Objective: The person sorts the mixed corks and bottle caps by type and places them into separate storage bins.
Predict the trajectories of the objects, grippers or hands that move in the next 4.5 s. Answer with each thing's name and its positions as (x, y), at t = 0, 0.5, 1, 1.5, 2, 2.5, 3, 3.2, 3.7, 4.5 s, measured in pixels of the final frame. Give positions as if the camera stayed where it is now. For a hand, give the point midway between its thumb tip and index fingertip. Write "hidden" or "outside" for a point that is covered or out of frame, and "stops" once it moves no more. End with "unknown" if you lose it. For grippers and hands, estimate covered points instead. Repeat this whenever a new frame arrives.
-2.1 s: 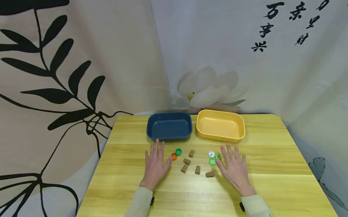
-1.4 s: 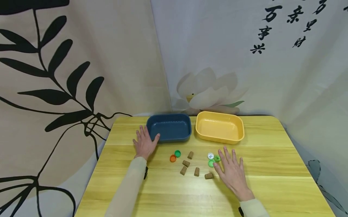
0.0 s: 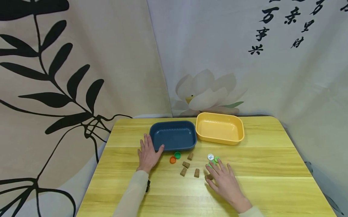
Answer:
brown cork: (209, 177) (206, 177) (198, 157) (183, 142) (184, 140) (187, 148) stops
brown cork: (197, 173) (197, 173) (197, 173) (197, 173) (197, 173) (197, 173) (197, 173) (197, 173) (198, 173) (200, 165)
right hand: (203, 173) (203, 178) (195, 159) (179, 142) (179, 140) (188, 147) (193, 167) (193, 170) (195, 175) (197, 166)

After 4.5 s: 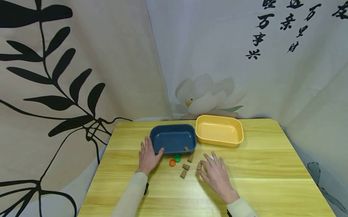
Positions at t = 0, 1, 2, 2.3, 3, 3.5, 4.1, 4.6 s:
brown cork: (200, 166) (182, 144) (182, 147) stops
right hand: (196, 167) (179, 145) (199, 146) (204, 150) (187, 164) (176, 175) (180, 175) (183, 174)

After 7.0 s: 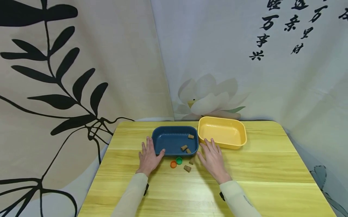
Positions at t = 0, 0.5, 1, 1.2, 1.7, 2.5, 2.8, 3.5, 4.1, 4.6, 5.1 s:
brown cork: (188, 169) (188, 169) (188, 169) (188, 169) (188, 169) (187, 170) (190, 169) (188, 156) (179, 147) (175, 147) (176, 150)
right hand: (196, 148) (201, 155) (199, 159) (194, 163) (182, 171) (186, 171) (187, 171) (184, 155) (175, 146) (170, 145) (176, 139)

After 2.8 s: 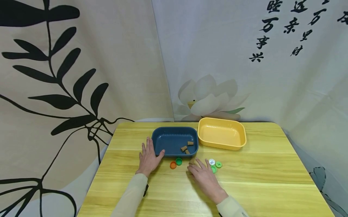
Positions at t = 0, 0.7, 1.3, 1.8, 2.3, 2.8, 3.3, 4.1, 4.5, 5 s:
brown cork: (190, 169) (188, 157) (179, 147) (174, 147) (177, 151) stops
right hand: (187, 172) (184, 156) (175, 146) (170, 146) (176, 139) (193, 144) (194, 158) (189, 162) stops

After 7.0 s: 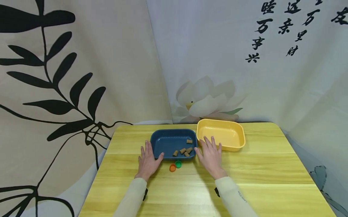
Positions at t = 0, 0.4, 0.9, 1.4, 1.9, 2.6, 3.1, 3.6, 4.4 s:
yellow plastic bin: (221, 135) (221, 135) (221, 135) (220, 135) (222, 139) (222, 143) stops
right hand: (195, 144) (221, 141) (241, 139) (237, 136) (240, 140) (240, 144) (240, 144) (240, 140) (238, 139)

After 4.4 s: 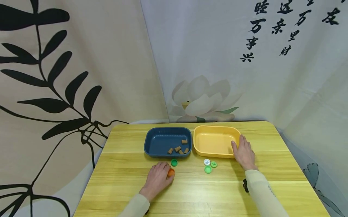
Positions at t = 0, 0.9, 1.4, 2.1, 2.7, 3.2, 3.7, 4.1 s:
orange bottle cap: (171, 173) (196, 153) (206, 147) (204, 152) stops
left hand: (169, 172) (194, 151) (203, 147) (200, 144) (190, 154) (181, 159) (173, 164) (176, 169)

